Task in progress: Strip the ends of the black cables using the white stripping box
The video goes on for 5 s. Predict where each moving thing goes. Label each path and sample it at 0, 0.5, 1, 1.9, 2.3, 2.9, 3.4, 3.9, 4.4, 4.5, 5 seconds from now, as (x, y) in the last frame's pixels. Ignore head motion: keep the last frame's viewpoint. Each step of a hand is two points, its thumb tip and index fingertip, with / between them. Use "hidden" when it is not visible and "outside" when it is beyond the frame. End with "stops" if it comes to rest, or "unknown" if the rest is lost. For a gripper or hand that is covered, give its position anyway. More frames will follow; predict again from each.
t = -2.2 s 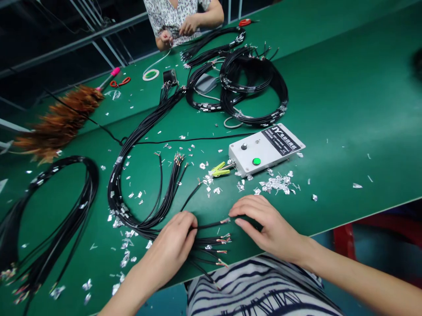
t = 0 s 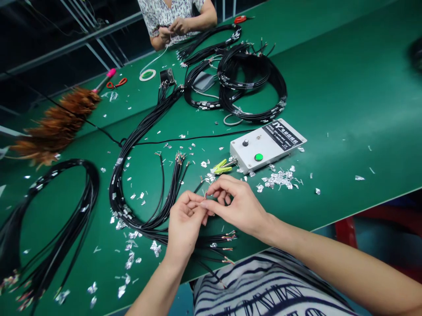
black cable: (200, 208) (199, 208) (200, 210) (205, 208) (201, 217) (205, 212) (200, 224) (205, 214) (201, 214) (208, 214) (211, 212)
left hand: (214, 198)/(203, 204) (208, 199)/(201, 200) (209, 200)/(203, 203) (206, 198)/(205, 205) (191, 202)/(192, 209) (206, 205)/(210, 210) (188, 197)/(191, 207) (212, 202)/(207, 208) (213, 252)/(226, 262) (201, 238)/(211, 249) (209, 211)/(213, 216)
right hand: (202, 201)/(208, 198) (201, 197)/(205, 201) (204, 198)/(204, 190) (205, 200)/(210, 203) (208, 195)/(212, 200) (205, 204)/(209, 207) (207, 208)/(209, 210) (208, 206)/(209, 207) (213, 199)/(219, 202) (213, 199)/(217, 201) (214, 206)/(216, 209)

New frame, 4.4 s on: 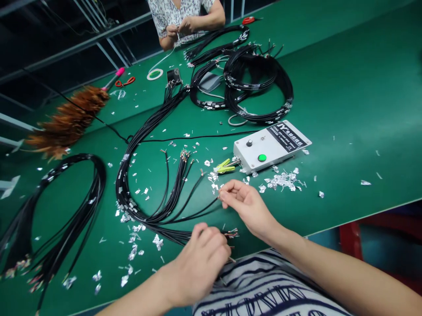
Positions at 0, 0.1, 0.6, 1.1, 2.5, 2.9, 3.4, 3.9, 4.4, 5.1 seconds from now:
black cable: (203, 210) (210, 210) (213, 208) (210, 213) (210, 198) (208, 195) (190, 185) (200, 181) (207, 175) (209, 174)
left hand: (214, 247)/(226, 257) (202, 233)/(212, 244) (211, 208)/(215, 213) (203, 203)/(207, 207) (212, 193)/(211, 195) (216, 191)/(212, 198) (200, 178)/(196, 182) (210, 175)/(206, 182) (213, 170)/(209, 176) (212, 171)/(210, 175)
right hand: (215, 196)/(221, 200) (215, 196)/(219, 199) (216, 203)/(218, 206) (214, 204)/(214, 205) (214, 194)/(213, 200) (218, 195)/(219, 187) (227, 179)/(232, 183) (232, 162)/(230, 165) stops

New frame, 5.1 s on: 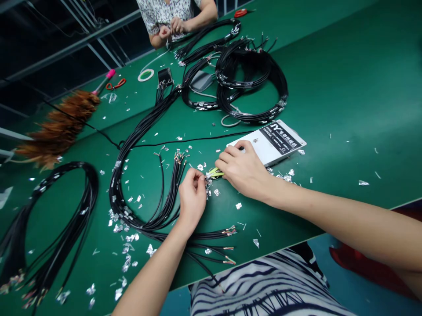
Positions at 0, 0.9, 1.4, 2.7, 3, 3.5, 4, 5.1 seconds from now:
black cable: (199, 183) (199, 183) (193, 187) (175, 197) stops
black cable: hidden hidden (206, 234) (210, 235) (198, 225) (194, 223) (190, 220) (186, 219)
left hand: (204, 176)/(203, 182) (204, 177)/(203, 182) (199, 179)/(198, 184) (208, 231)/(215, 235) (203, 221)/(209, 224) (205, 218)/(207, 222) (200, 212)/(198, 219) (193, 212)/(192, 217)
right hand: (222, 165)/(222, 168) (240, 163)/(236, 161) (265, 172)/(259, 179) (239, 219)/(228, 217) (230, 232)/(216, 233) (206, 213)/(206, 213) (193, 215)/(200, 214) (185, 214)/(193, 212)

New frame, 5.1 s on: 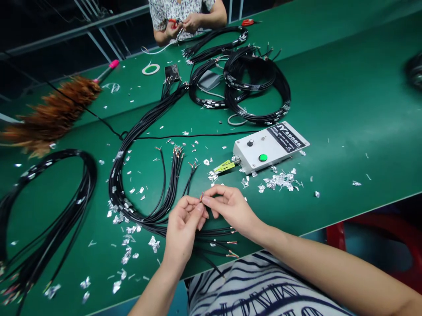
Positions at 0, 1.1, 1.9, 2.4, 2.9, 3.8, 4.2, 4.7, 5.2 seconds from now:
black cable: (198, 207) (208, 198) (208, 176) (211, 172) (211, 173) (213, 174) (213, 171) (207, 174) (183, 176)
left hand: (205, 201)/(202, 207) (216, 192)/(213, 198) (215, 170)/(211, 176) (213, 168)/(212, 173) (212, 169)/(212, 173) (212, 169)/(212, 174) (212, 169)/(212, 173) (206, 171)/(207, 176) (184, 185)/(191, 184)
right hand: (199, 201)/(203, 201) (213, 195)/(221, 198) (230, 162)/(228, 166) (229, 161)/(230, 167) (230, 161)/(229, 165) (229, 160)/(228, 165) (264, 152)/(258, 151) (274, 165)/(268, 171) (235, 232)/(225, 240)

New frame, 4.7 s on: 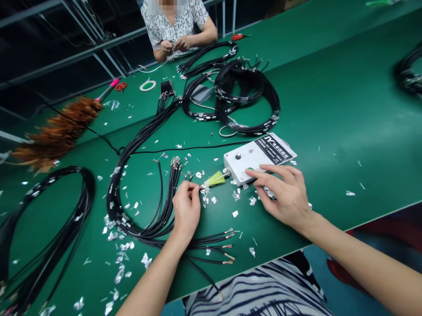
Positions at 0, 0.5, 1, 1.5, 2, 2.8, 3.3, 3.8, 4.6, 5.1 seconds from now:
black cable: (193, 192) (171, 195) (177, 199) (183, 207) (183, 207) (183, 207) (183, 207) (183, 207) hidden hidden
black cable: (212, 236) (212, 236) (212, 236) (209, 241) (196, 224) (195, 223) (194, 223) (197, 223) (197, 204) (194, 193)
left hand: (196, 186)/(197, 191) (176, 201)/(183, 198) (180, 205)/(185, 200) (212, 235)/(215, 244) (204, 218)/(208, 224) (201, 216)/(204, 222) (201, 217)/(204, 225) (207, 218)/(206, 216) (209, 198)/(206, 205) (205, 185)/(202, 191)
right hand: (260, 180)/(254, 186) (223, 250)/(214, 258) (235, 228)/(224, 228) (235, 219)/(226, 221) (216, 213)/(211, 209) (203, 215)/(204, 217) (198, 216)/(201, 216) (201, 219)/(206, 222) (214, 192)/(216, 192) (219, 174)/(221, 180)

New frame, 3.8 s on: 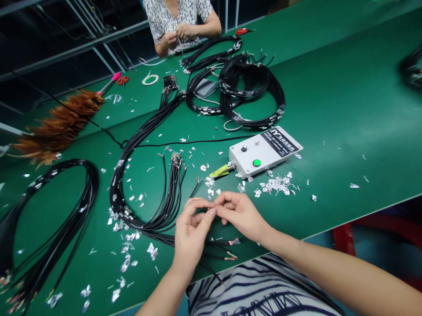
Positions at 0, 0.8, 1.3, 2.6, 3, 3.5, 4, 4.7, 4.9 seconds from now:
black cable: (204, 212) (204, 195) (201, 183) stops
left hand: (215, 207)/(212, 206) (215, 189)/(212, 196) (211, 177)/(208, 182) (209, 176)/(210, 180) stops
right hand: (208, 208)/(213, 211) (220, 183)/(222, 184) (225, 167)/(226, 172) (226, 164)/(225, 171) (226, 163)/(225, 172) (226, 165)/(224, 171) (226, 164)/(224, 171) (262, 163)/(253, 163) (267, 175)/(261, 180)

